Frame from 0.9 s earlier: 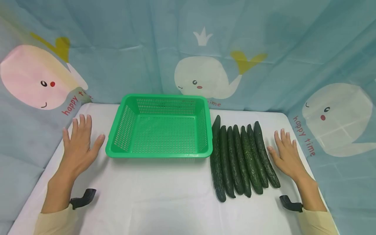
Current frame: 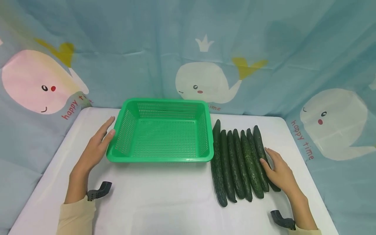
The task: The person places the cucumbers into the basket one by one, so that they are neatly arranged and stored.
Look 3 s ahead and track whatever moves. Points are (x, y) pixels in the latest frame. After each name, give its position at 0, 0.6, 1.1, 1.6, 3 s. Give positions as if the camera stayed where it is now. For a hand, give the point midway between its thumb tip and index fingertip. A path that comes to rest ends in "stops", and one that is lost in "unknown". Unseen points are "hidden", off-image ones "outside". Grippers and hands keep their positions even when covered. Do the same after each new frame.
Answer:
dark green cucumber: (263, 159) (264, 159) (265, 159) (265, 159) (237, 135)
right hand: (262, 156) (262, 155) (263, 155) (262, 155) (239, 141)

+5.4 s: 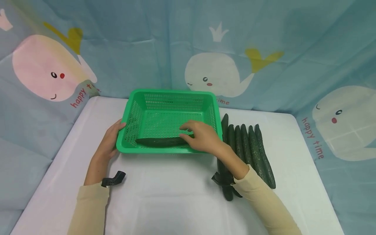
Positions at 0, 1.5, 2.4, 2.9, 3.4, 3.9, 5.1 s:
right hand: (176, 133) (233, 131) (259, 138) (262, 146) (262, 151) (261, 148) (265, 155)

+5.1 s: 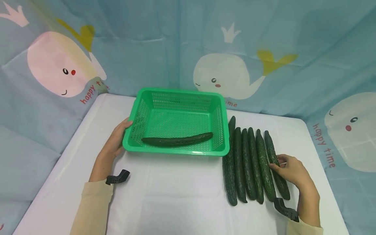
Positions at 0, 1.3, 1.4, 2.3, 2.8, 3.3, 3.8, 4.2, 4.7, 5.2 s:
dark green cucumber: (275, 164) (262, 144) (256, 139) (211, 130) (191, 127) (178, 133) (175, 138) (176, 139) stops
right hand: (273, 160) (261, 146) (257, 145) (214, 134) (194, 131) (181, 135) (177, 138) (181, 136) (199, 137) (225, 137)

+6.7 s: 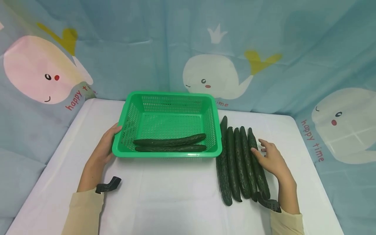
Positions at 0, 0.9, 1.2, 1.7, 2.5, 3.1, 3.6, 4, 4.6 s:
dark green cucumber: (257, 163) (257, 163) (257, 163) (258, 163) (258, 163) (260, 162) (260, 151) (260, 144) (247, 134)
right hand: (253, 145) (251, 153) (252, 154) (255, 154) (253, 157) (255, 155) (255, 147) (258, 141) (247, 136)

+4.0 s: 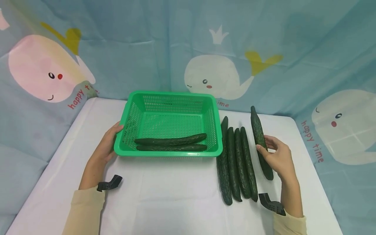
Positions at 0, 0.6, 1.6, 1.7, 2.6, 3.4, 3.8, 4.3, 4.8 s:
dark green cucumber: (260, 143) (248, 134) (224, 125) (217, 125) (189, 122) (174, 125) (172, 124) stops
right hand: (258, 141) (248, 136) (227, 130) (221, 129) (190, 124) (172, 125) (170, 124) (168, 122) (171, 121)

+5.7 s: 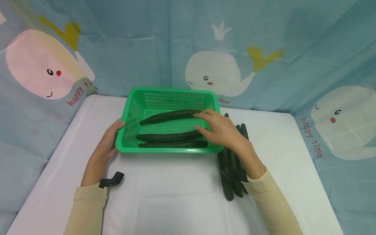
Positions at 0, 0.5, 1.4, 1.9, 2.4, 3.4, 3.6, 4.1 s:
right hand: (190, 123) (203, 122) (222, 132) (232, 136) (235, 137) (246, 138) (246, 139) (246, 142)

